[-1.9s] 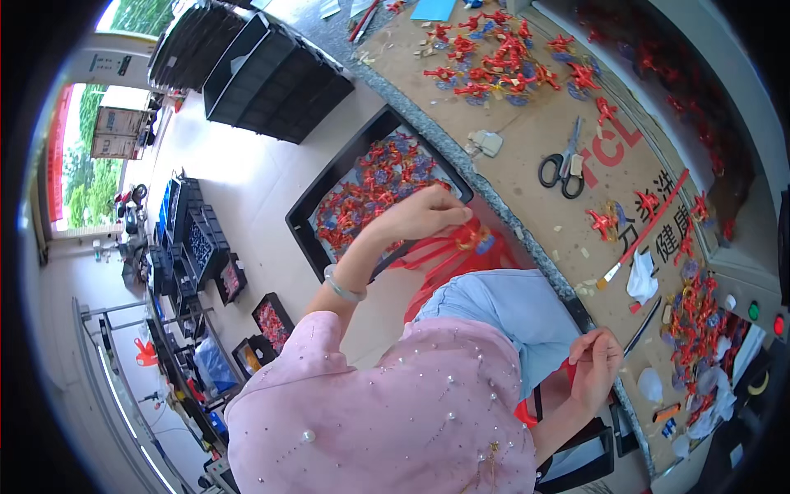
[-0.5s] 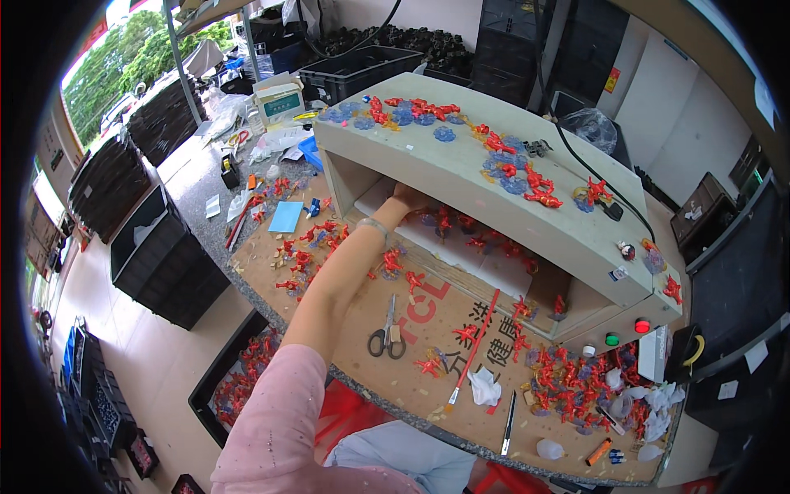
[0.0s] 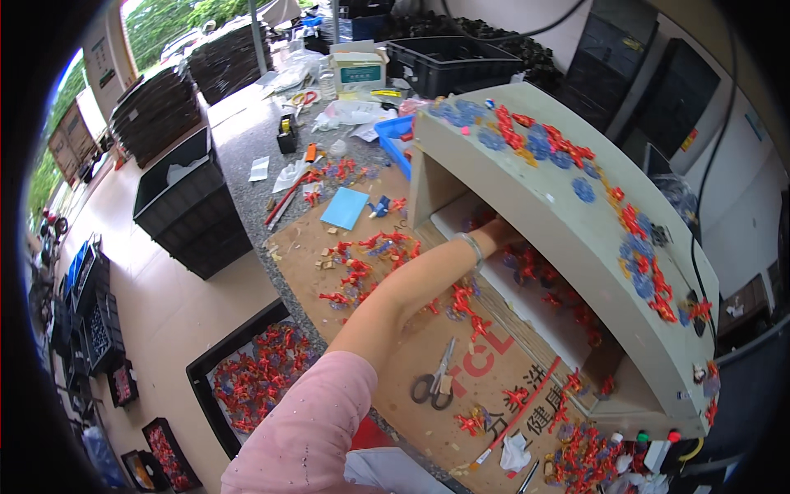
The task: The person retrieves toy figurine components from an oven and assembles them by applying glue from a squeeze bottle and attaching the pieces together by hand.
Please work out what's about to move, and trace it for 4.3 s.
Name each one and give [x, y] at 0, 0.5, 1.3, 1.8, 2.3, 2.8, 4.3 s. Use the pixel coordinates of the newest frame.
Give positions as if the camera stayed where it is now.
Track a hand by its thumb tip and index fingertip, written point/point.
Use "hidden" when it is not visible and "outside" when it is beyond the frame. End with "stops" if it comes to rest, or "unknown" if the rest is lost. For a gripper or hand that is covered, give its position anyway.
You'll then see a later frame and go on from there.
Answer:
red figurine on blue and amber base: hidden hidden [495, 447] outside outside outside outside
left hand: [536, 234]/[538, 222] [533, 224]/[540, 207] [501, 429]/[502, 419] outside/[449, 484] [438, 493]/[453, 490] outside outside
right hand: outside/[460, 483] outside outside/[518, 484] outside outside outside outside

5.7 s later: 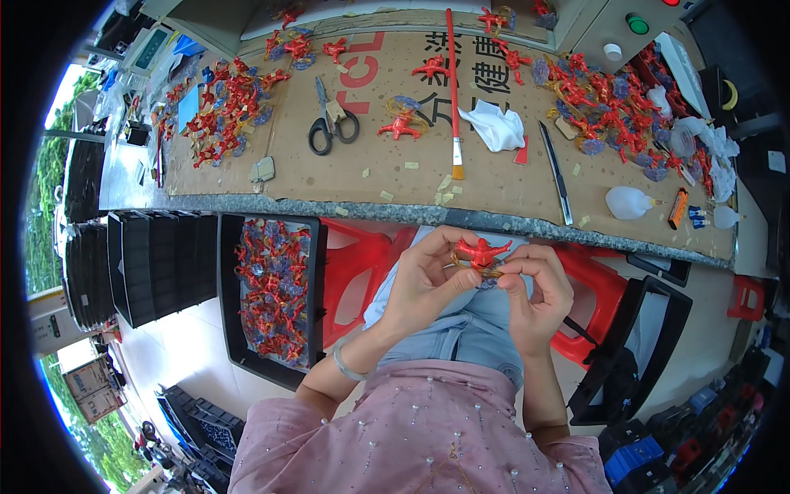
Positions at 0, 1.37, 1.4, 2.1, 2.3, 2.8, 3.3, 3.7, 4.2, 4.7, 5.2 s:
red figurine on blue and amber base: [480, 259] [500, 258] [500, 256] [487, 237] [491, 242] [490, 250] [489, 249] [490, 251] [484, 248] [486, 254] [492, 270]
white squeeze glue bottle: [628, 203] [628, 203] [628, 203] [575, 246] [567, 270] [568, 268] [565, 266] [569, 273] [606, 255] [629, 194] [628, 194]
left hand: [481, 279]/[477, 240] [484, 261]/[504, 219] [484, 259]/[502, 215] [476, 249]/[485, 207] [484, 255]/[490, 214] [490, 268]/[488, 224] [488, 266]/[486, 222] [490, 270]/[487, 225] [484, 261]/[476, 213] [483, 267]/[477, 228] [488, 283]/[492, 248]
right hand: [499, 271]/[505, 269] [524, 242]/[527, 242] [530, 241]/[535, 238] [567, 255]/[586, 221] [559, 281]/[568, 257] [563, 279]/[569, 252] [558, 276]/[566, 253] [553, 283]/[572, 254] [612, 271]/[605, 236] [622, 201]/[644, 186] [521, 273]/[526, 251]

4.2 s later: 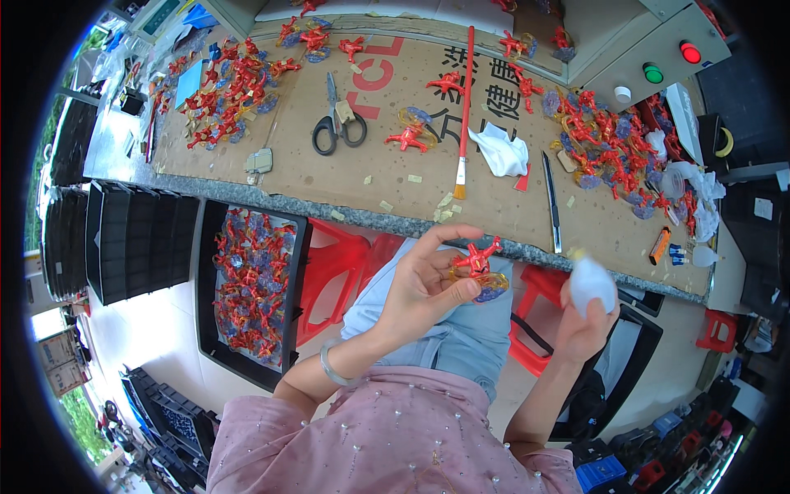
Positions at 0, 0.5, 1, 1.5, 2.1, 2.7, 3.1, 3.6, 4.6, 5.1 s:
red figurine on blue and amber base: [479, 269] [480, 275] [483, 290] [479, 295] [487, 300] [489, 222] [489, 222] [488, 222] [482, 216] [485, 217]
white squeeze glue bottle: [591, 285] [617, 229] stops
left hand: [479, 282]/[474, 234] [476, 287]/[474, 249] [478, 302]/[485, 269] [474, 305]/[483, 276] [480, 306]/[493, 275] [483, 225]/[494, 198] [481, 225]/[494, 194] [479, 224]/[493, 193] stops
right hand: [595, 301]/[591, 267] [609, 235]/[631, 222] [509, 295]/[517, 275] [498, 300]/[506, 291] [508, 301]/[521, 293] [506, 224]/[509, 214] [503, 226]/[509, 217] [504, 223]/[508, 215] stops

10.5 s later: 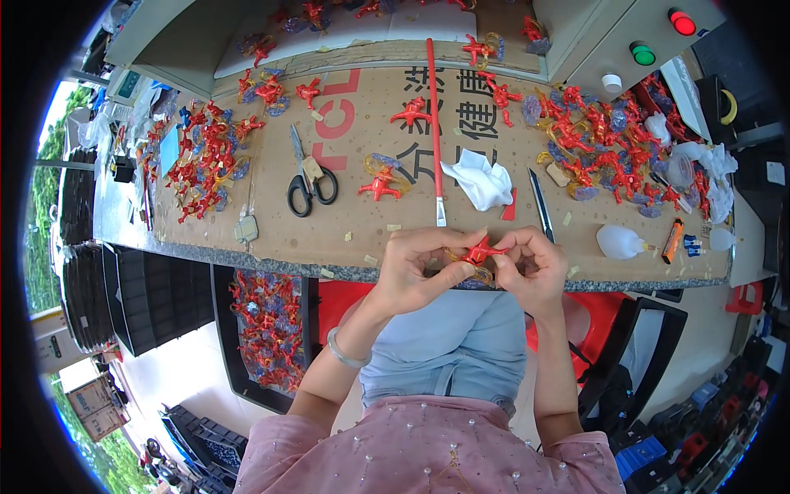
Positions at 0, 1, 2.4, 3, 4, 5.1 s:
red figurine on blue and amber base: [478, 259] [480, 256] [460, 241] [452, 241] [471, 247] [470, 251]
white squeeze glue bottle: [621, 242] [621, 242] [621, 242] [621, 238] [586, 242] [568, 248]
left hand: [468, 265]/[478, 232] [471, 264]/[480, 229] [448, 245]/[461, 220] [458, 250]/[453, 231] [472, 262]/[475, 249] [472, 266]/[474, 253]
right hand: [496, 255]/[499, 248] [498, 256]/[504, 244] [488, 243]/[492, 231] [611, 245]/[644, 232] [608, 255]/[587, 222] [567, 255]/[577, 233]

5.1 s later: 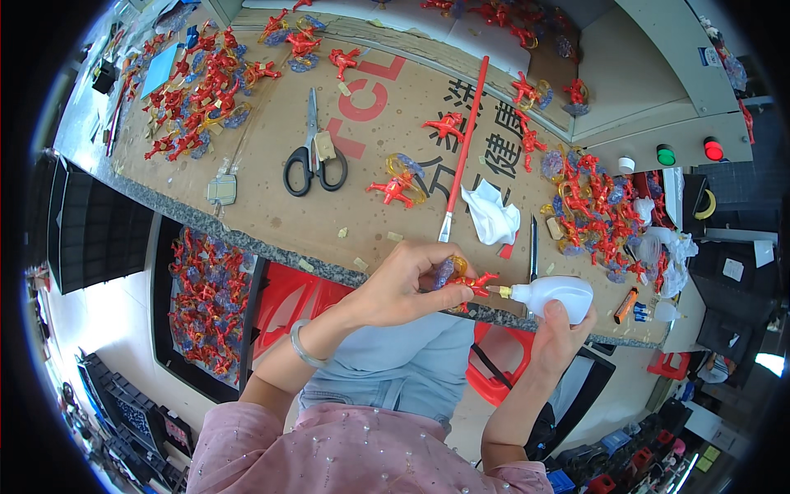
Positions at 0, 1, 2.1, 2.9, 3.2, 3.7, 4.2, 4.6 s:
red figurine on blue and amber base: [467, 280] [462, 272] [468, 251] [483, 293] [480, 295] [479, 294] [480, 298] [481, 301]
white squeeze glue bottle: [555, 298] [585, 282] stops
left hand: [466, 295]/[469, 282] [467, 283]/[470, 267] [447, 263]/[439, 220] [460, 286]/[460, 283] [460, 285]/[456, 285] [457, 288]/[457, 286] [462, 293]/[458, 290] [463, 307]/[460, 300]
right hand: [549, 303]/[559, 284] [573, 281]/[593, 264] [473, 261]/[477, 242] [489, 285]/[483, 286] [486, 290]/[484, 295] stops

